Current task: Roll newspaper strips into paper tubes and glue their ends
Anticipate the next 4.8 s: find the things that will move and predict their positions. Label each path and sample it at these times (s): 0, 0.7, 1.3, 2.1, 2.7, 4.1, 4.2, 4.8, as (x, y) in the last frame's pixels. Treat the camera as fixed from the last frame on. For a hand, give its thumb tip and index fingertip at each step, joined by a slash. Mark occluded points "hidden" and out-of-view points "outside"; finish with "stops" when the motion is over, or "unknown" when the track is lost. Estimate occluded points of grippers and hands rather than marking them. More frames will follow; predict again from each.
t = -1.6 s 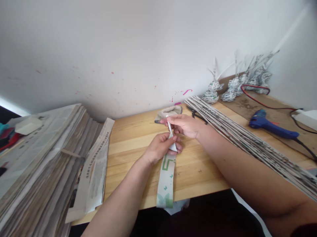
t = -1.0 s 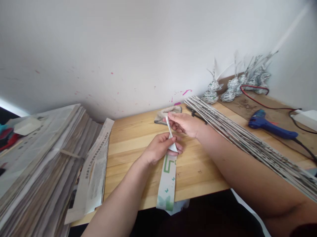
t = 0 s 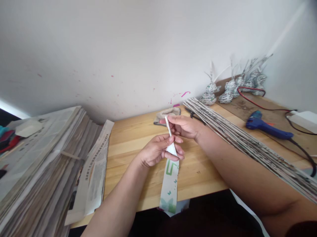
left hand: (175, 138)/(181, 142) (178, 139)/(178, 142) (180, 142)/(180, 139) (175, 135)/(181, 138) stops

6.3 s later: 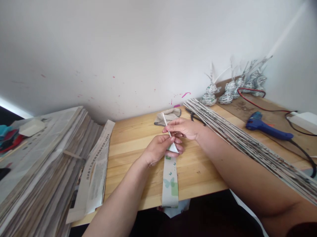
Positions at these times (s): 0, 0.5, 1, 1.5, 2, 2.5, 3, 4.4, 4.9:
left hand: (178, 137)/(181, 142) (176, 137)/(180, 142) (174, 135)/(177, 140) (177, 137)/(180, 142) (177, 138)/(181, 143) (177, 138)/(181, 143) (177, 139)/(181, 144) (177, 140)/(181, 147) (180, 144)/(184, 152)
right hand: (165, 128)/(165, 132) (173, 122)/(174, 125) (166, 120)/(165, 126) (163, 127)/(165, 129) (164, 127)/(163, 131) (164, 127)/(164, 131) (163, 126)/(165, 129) (166, 125)/(166, 129) (167, 119)/(169, 124)

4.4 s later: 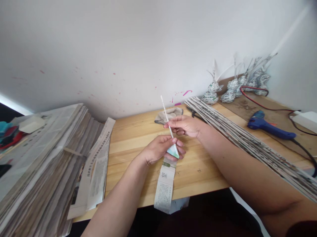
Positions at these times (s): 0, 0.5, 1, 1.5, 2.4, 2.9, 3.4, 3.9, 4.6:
left hand: (178, 138)/(182, 145) (181, 143)/(185, 150) (182, 143)/(185, 150) (178, 138)/(181, 145) (182, 143)/(185, 149) (181, 143)/(185, 149) (181, 145)/(185, 151) (183, 145)/(185, 152) (182, 148)/(185, 154)
right hand: (167, 123)/(167, 127) (168, 117)/(170, 122) (171, 112)/(169, 119) (167, 123)/(165, 127) (167, 121)/(169, 125) (167, 120)/(170, 125) (169, 121)/(168, 125) (168, 121)/(170, 126) (168, 115)/(169, 121)

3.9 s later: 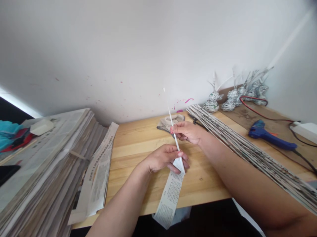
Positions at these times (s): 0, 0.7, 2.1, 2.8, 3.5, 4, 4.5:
right hand: (170, 128)/(172, 133) (171, 122)/(172, 128) (170, 126)/(167, 131) (169, 127)/(165, 132) (168, 126)/(169, 131) (170, 125)/(169, 131) (170, 127)/(172, 130)

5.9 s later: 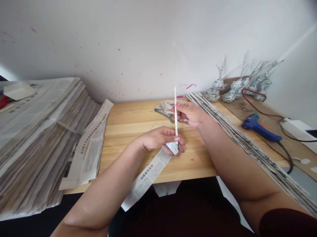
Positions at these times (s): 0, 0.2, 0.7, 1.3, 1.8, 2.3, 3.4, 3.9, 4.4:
newspaper strip with green print: (176, 132) (176, 131) (176, 130) (179, 133) (179, 126) (168, 135) (153, 140) (151, 134) (147, 131)
left hand: (183, 139)/(185, 144) (184, 140)/(185, 145) (185, 141)/(185, 146) (184, 146)/(185, 151) (187, 144)/(188, 149) (178, 170)/(181, 171) (174, 180)/(178, 179) (172, 177)/(175, 176) (170, 172)/(173, 172)
right hand: (175, 105)/(173, 112) (175, 109)/(173, 113) (172, 106)/(172, 112) (181, 100)/(176, 105) (178, 107)/(172, 112) (164, 131)/(163, 132) (154, 145)/(149, 148) (161, 118)/(164, 112) (171, 111)/(175, 113)

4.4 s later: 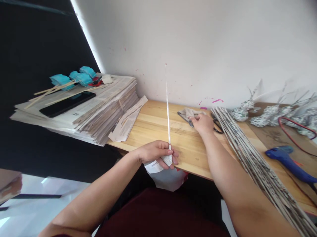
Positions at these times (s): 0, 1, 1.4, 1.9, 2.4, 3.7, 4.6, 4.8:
newspaper strip with green print: (168, 120) (177, 117) (176, 115) (174, 115) (173, 114) (174, 110) (176, 108) (176, 107)
right hand: (191, 117)/(194, 120) (176, 121)/(172, 124) (173, 123)/(171, 128) (172, 124)/(173, 129) (172, 126)/(172, 130) stops

